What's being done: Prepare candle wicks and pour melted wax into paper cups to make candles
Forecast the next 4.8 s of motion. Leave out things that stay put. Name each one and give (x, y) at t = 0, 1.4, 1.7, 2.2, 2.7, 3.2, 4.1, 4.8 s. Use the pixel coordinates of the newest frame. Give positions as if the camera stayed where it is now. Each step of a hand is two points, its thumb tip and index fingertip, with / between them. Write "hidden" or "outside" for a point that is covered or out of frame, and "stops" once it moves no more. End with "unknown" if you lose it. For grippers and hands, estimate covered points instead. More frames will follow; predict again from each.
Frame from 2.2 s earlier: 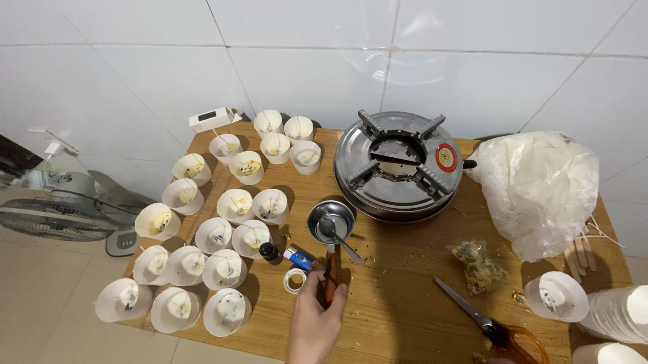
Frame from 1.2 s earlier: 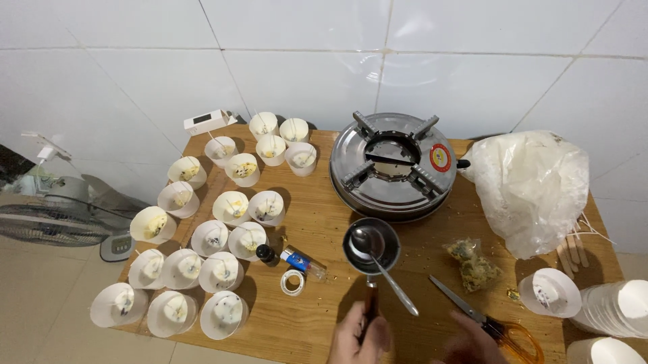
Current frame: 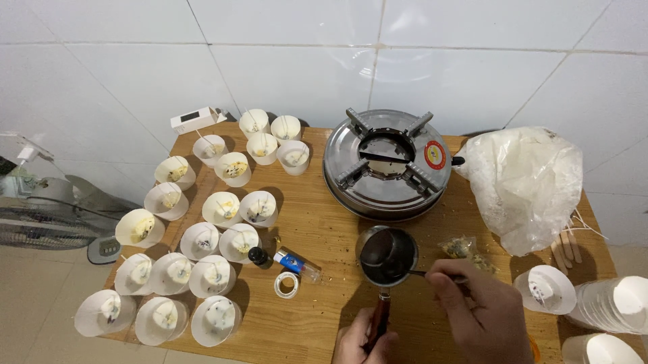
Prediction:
small steel pot with wooden handle: (388, 259) (400, 267) (400, 267) (393, 263) (397, 264) (398, 265) (404, 261) (504, 176)
metal spoon: (413, 271) (431, 273) (431, 274) (419, 273) (425, 276) (430, 278) (577, 269) (567, 177)
left hand: (394, 335)/(388, 319) (397, 338)/(390, 316) (398, 338)/(392, 315) (392, 335)/(388, 325) (394, 337)/(393, 322) (395, 339)/(391, 316) (402, 335)/(404, 331) (502, 244)/(501, 251)
right hand: (437, 274)/(430, 279) (455, 281)/(449, 284) (456, 282)/(451, 286) (444, 289)/(425, 278) (450, 287)/(433, 284) (460, 299)/(437, 296) outside/(621, 317) (590, 163)/(574, 168)

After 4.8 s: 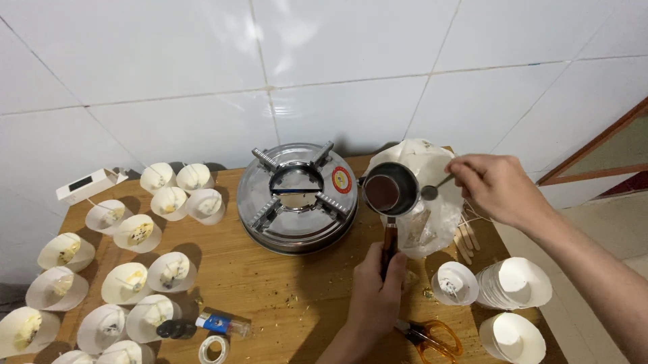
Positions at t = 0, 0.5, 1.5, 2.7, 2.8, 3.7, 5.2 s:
small steel pot with wooden handle: (391, 192) (389, 198) (387, 198) (383, 197) (383, 197) (373, 199) (368, 156)
metal spoon: (442, 182) (436, 180) (429, 197) (443, 169) (451, 164) (430, 221) (463, 158)
white plastic bag of wax flakes: (423, 194) (424, 193) (421, 193) (419, 190) (420, 189) (416, 192) (431, 182)
left hand: (401, 255)/(402, 261) (400, 259)/(401, 263) (398, 259)/(398, 264) (395, 258)/(394, 266) (395, 259)/(394, 262) (393, 261)/(386, 264) (389, 208)/(386, 221)
right hand: (453, 168)/(446, 173) (446, 186)/(440, 176) (441, 207)/(429, 194) (463, 183)/(450, 177) (463, 176)/(460, 168) (441, 206)/(431, 206) (468, 157)/(460, 154)

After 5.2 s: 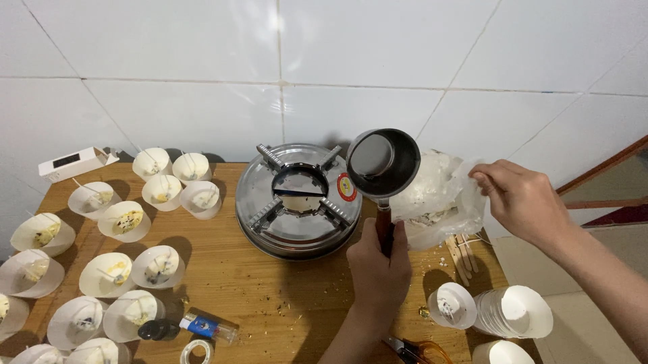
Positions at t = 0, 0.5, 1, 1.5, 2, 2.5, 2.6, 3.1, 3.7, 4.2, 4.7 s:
small steel pot with wooden handle: (383, 167) (394, 170) (400, 172) (403, 174) (380, 169) (385, 169) (387, 170) (396, 172) (387, 170) (387, 169) (393, 171)
metal spoon: (476, 179) (475, 178) (473, 188) (465, 201) (463, 199) (466, 195) (472, 191) (471, 191) (454, 191) (458, 193) (463, 195)
left hand: (399, 224)/(394, 237) (406, 229)/(399, 243) (410, 233)/(404, 243) (413, 235)/(406, 246) (400, 229)/(397, 239) (402, 228)/(401, 238) (402, 228)/(401, 238) (408, 231)/(402, 245) (400, 228)/(399, 241) (401, 228)/(397, 241) (404, 230)/(397, 246)
right hand: (482, 179)/(474, 175) (486, 175)/(476, 178) (484, 183)/(476, 185) (483, 196)/(471, 204) (473, 204)/(465, 195) (474, 196)/(469, 193) (483, 182)/(474, 185) (489, 181)/(473, 190) (464, 196)/(456, 189) (469, 195)/(462, 192) (474, 189)/(468, 191)

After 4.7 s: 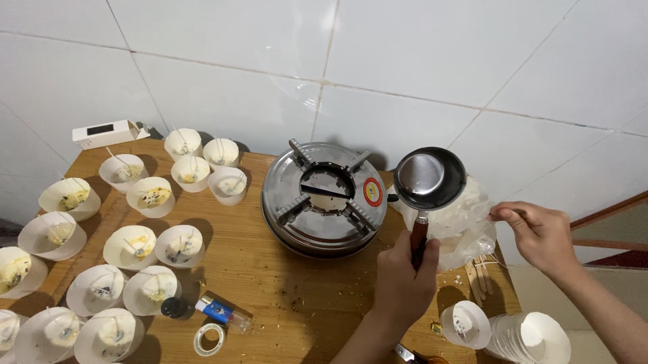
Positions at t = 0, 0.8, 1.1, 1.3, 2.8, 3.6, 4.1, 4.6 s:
small steel pot with wooden handle: (429, 182) (429, 183) (426, 180) (427, 181) (430, 182) (434, 184) (444, 190) (443, 191)
metal spoon: (489, 215) (476, 214) (466, 221) (466, 222) (473, 217) (473, 216) (479, 213) (481, 220)
right hand: (502, 211)/(495, 213) (489, 205)/(480, 210) (477, 225)/(470, 220) (480, 226)/(473, 218) (480, 216)/(477, 214) (473, 209)/(471, 216) (493, 200)/(484, 210) (496, 210)/(492, 210)

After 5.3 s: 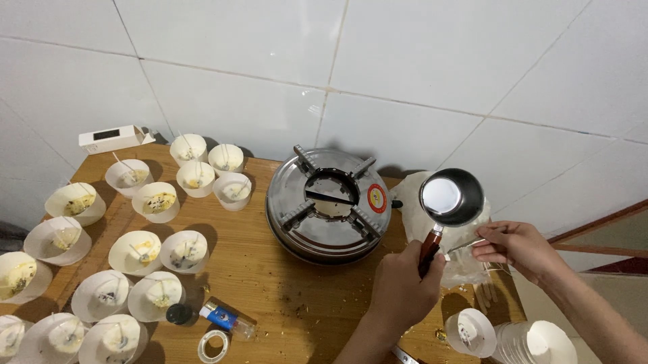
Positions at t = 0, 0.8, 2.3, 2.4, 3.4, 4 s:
small steel pot with wooden handle: (451, 200) (437, 203) (433, 196) (441, 200) (444, 204) (429, 200)
metal spoon: (468, 245) (514, 203) (487, 243) (486, 243) (477, 244) (496, 240)
right hand: (481, 232)/(474, 232) (558, 193)/(548, 196) (495, 233)/(494, 228) (491, 236)/(491, 230) (493, 233)/(488, 235) (518, 228)/(509, 226)

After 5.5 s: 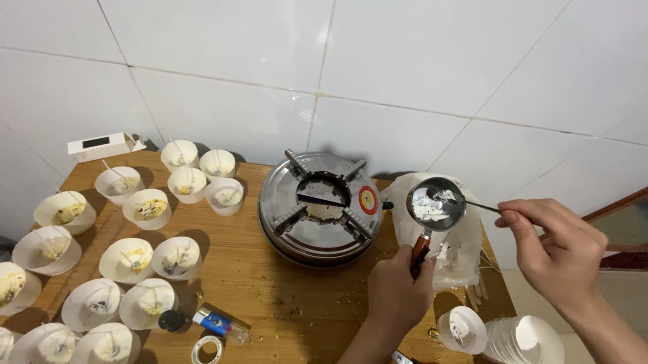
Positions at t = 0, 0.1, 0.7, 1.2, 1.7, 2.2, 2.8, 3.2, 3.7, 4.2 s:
small steel pot with wooden handle: (435, 206) (435, 206) (434, 206) (435, 206) (428, 204) (425, 202) (415, 253) (357, 277) (296, 275) (293, 279)
metal spoon: (480, 205) (478, 210) (475, 208) (475, 205) (463, 209) (436, 233) (467, 259) (380, 308) (304, 309) hidden
left hand: (430, 260)/(418, 272) (430, 260)/(417, 266) (429, 260)/(417, 272) (428, 261)/(416, 272) (430, 264)/(415, 268) (443, 265)/(426, 266) (420, 316)/(404, 327) (361, 334)/outside (301, 336)/(299, 355) (307, 349)/(308, 343)
right hand: (510, 207)/(502, 210) (512, 209)/(501, 215) (509, 208)/(501, 209) (503, 203)/(496, 206) (489, 211)/(481, 210) (472, 271)/(473, 225) (496, 280)/(485, 271) (401, 360)/(397, 310) (390, 352)/(394, 338) (188, 316)/(189, 318)

